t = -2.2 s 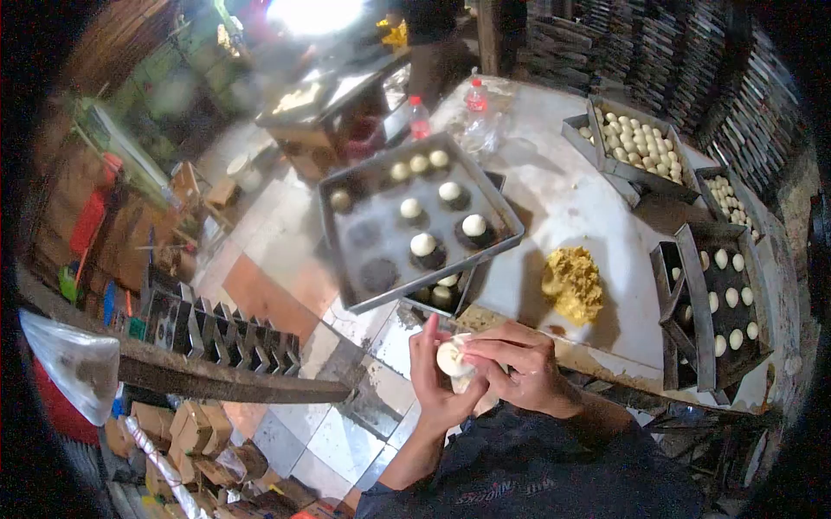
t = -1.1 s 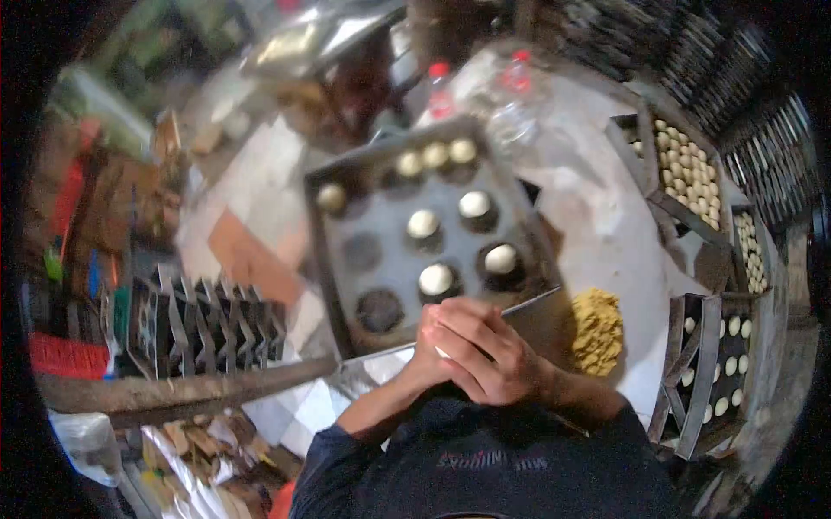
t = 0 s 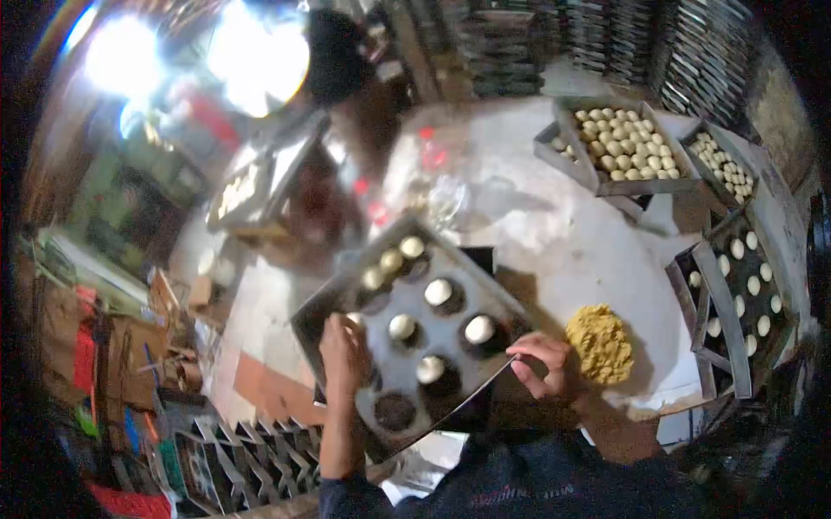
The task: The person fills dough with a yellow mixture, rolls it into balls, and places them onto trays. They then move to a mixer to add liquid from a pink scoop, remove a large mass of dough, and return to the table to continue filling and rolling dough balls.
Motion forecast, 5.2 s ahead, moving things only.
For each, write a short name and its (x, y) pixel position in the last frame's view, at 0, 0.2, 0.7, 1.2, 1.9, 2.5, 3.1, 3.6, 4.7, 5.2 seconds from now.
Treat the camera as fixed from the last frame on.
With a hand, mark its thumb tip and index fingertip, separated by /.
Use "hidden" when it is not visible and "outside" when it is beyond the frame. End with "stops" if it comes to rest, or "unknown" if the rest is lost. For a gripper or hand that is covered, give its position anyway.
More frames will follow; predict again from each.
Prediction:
white dough ball: (469, 342) (533, 341) (615, 395) (541, 470) (567, 358) (585, 353) outside (565, 481) (382, 411) (387, 407)
left hand: (358, 331)/(349, 319) (541, 357)/(538, 315) (645, 421)/(618, 380) (535, 495)/(559, 479) (581, 348)/(576, 337) (615, 372)/(587, 349) outside (591, 510)/(589, 484) (342, 463)/(330, 451) (373, 292)/(366, 295)
right hand: (515, 362)/(512, 345) (557, 340)/(547, 331) (643, 395)/(643, 384) (551, 472)/(543, 464) (616, 321)/(608, 307) (619, 371)/(623, 345) outside (599, 485)/(601, 480) (380, 434)/(365, 404) (470, 409)/(469, 383)

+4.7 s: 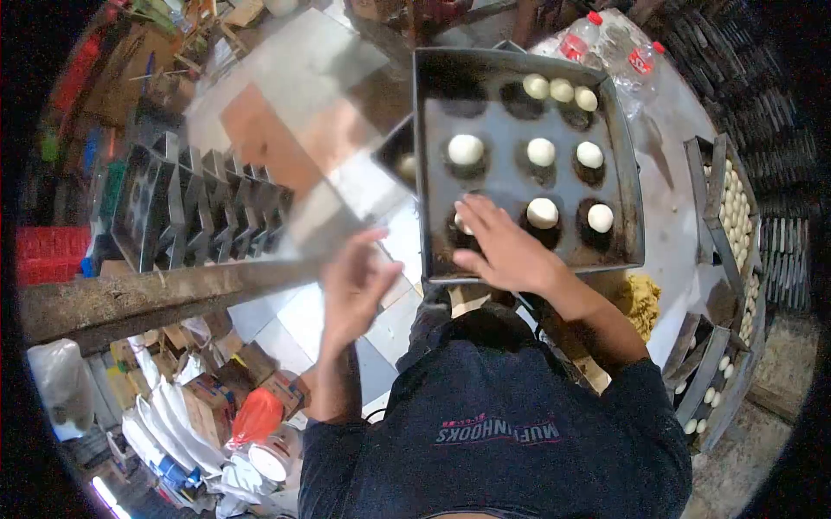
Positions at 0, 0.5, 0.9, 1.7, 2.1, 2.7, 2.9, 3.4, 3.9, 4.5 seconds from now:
white dough ball: (535, 87) (539, 88) (638, 199) (571, 382) (581, 373) (643, 301) (662, 303) (631, 374) (549, 434) (700, 370)
left hand: (400, 265)/(386, 236) (552, 101)/(531, 97) (647, 216)/(668, 193) (595, 409)/(598, 385) (589, 382)/(595, 370) (660, 303)/(657, 292) (669, 307)/(667, 292) (637, 413)/(633, 357) (555, 428)/(583, 434) (704, 391)/(723, 342)
right hand: (462, 250)/(464, 202) (626, 296)/(634, 271) (675, 302)/(674, 288) (610, 381)/(602, 371) (639, 333)/(642, 327) (672, 313)/(675, 296) (684, 325)/(697, 311) (643, 394)/(662, 385) (557, 459)/(581, 446) (699, 382)/(713, 371)

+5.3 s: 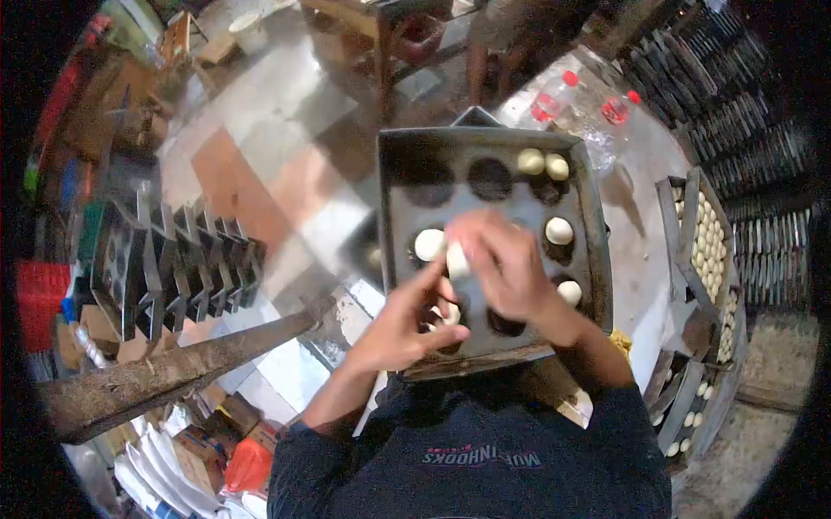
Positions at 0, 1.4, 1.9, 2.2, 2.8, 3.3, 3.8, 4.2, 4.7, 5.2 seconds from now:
white dough ball: (458, 258) (424, 180) stops
white dough ball: (530, 161) (614, 367) (514, 427) (531, 412) (587, 352) (591, 367) (509, 489) (557, 473) (646, 439) (548, 344)
left hand: (463, 329)/(460, 275) (666, 402)/(666, 375) (555, 475)/(559, 458) (549, 441)/(555, 430) (624, 359)/(620, 347) (615, 396)/(618, 365) outside/(534, 502) (581, 493)/(589, 472) (667, 460)/(671, 427) (552, 326)/(544, 323)
right hand: (464, 242)/(463, 233) (666, 426)/(693, 404) (582, 452)/(575, 439) (593, 406)/(590, 398) (637, 364)/(641, 349) (627, 400)/(623, 387) (545, 510)/(553, 497) (579, 503)/(597, 499) (657, 455)/(673, 448) (601, 376)/(611, 351)

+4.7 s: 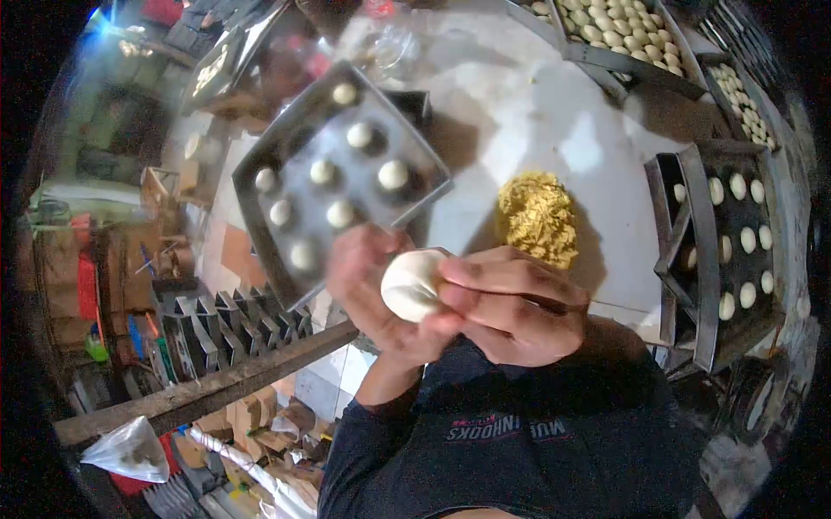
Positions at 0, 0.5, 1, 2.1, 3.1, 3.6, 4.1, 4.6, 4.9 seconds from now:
white dough ball: (415, 284) (300, 226) (289, 147) (298, 141) stops
white dough ball: (344, 93) (344, 93) (344, 93) (469, 188) (431, 316) (462, 213) (475, 206) (374, 337) (363, 416)
left hand: (464, 320)/(360, 243) (328, 213)/(327, 215) (234, 231)/(226, 223) (485, 214)/(451, 137) (404, 331)/(429, 316) (451, 203)/(461, 185) (486, 199)/(491, 184) (374, 388)/(336, 343) (363, 453)/(341, 430)
right hand: (451, 312)/(449, 287) (277, 228)/(260, 206) (284, 159)/(279, 140) (475, 205)/(477, 150) (491, 256)/(501, 247) (510, 200)/(505, 187) (510, 216)/(508, 188) (377, 376)/(377, 368) (350, 444)/(351, 424)

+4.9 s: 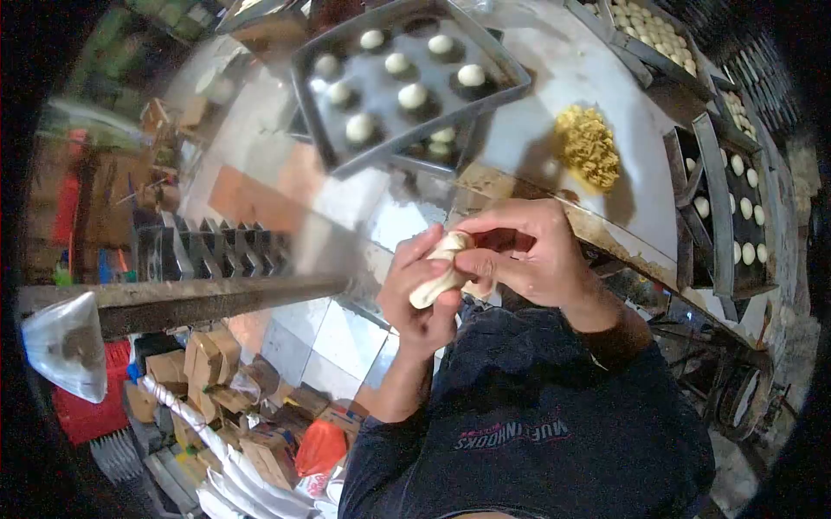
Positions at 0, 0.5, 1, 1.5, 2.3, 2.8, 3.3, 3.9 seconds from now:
white dough ball: (339, 93) (339, 93) (339, 93) (339, 93) (339, 93) (373, 89) (707, 119) (741, 168)
white dough ball: (360, 128) (360, 128) (360, 128) (360, 128) (360, 128) (389, 135) (688, 157) (719, 198)
white dough ball: (326, 66) (326, 66) (326, 66) (326, 66) (326, 66) (364, 44) (725, 97) (755, 148)
white dough ball: (371, 40) (371, 40) (371, 40) (371, 40) (371, 40) (423, 21) (752, 134) (773, 185)
white dough ball: (439, 270) (568, 147) (534, 76) (407, 79) (410, 15) (485, 3) (778, 177) (787, 221)
square metal baking tray: (404, 77) (404, 77) (404, 77) (404, 77) (404, 77) (450, 85) (725, 179) (751, 216)
left hand: (464, 292)/(438, 251) (558, 120)/(587, 132) (617, 78)/(594, 49) (425, 64)/(421, 63) (309, 125)/(289, 120) (350, 211)/(352, 208) (626, 135)/(623, 122) (704, 177)/(689, 175)
right hand: (459, 262)/(459, 236) (616, 129)/(620, 105) (582, 63)/(570, 61) (398, 35)/(393, 31) (484, 13)/outside (600, 129)/(593, 88) (754, 308)/(760, 297) (767, 332)/(768, 337)

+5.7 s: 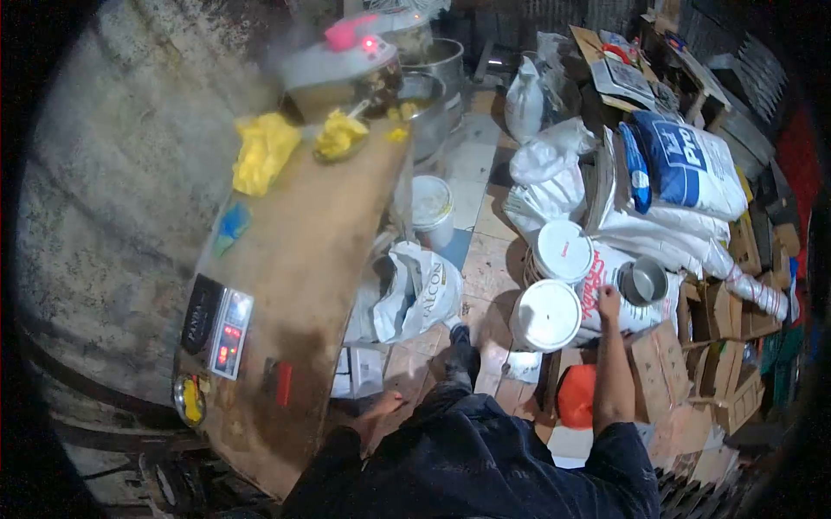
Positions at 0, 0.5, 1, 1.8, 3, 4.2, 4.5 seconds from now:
pink plastic scoop: (343, 34) (343, 34) (343, 34) (342, 34) (435, 28) (442, 35) (443, 43)
left hand: (409, 394)/(403, 402) (424, 278)/(418, 287) (451, 199)/(450, 199) (454, 146)/(454, 150) (487, 108)/(487, 113) (491, 115)/(488, 120) (490, 108)/(490, 112)
right hand: (600, 282)/(599, 286) (564, 319)/(561, 322) (589, 187)/(591, 189) (347, 27)/(354, 34) (444, 23)/(447, 28) (448, 29)/(449, 36) (449, 36)/(454, 43)

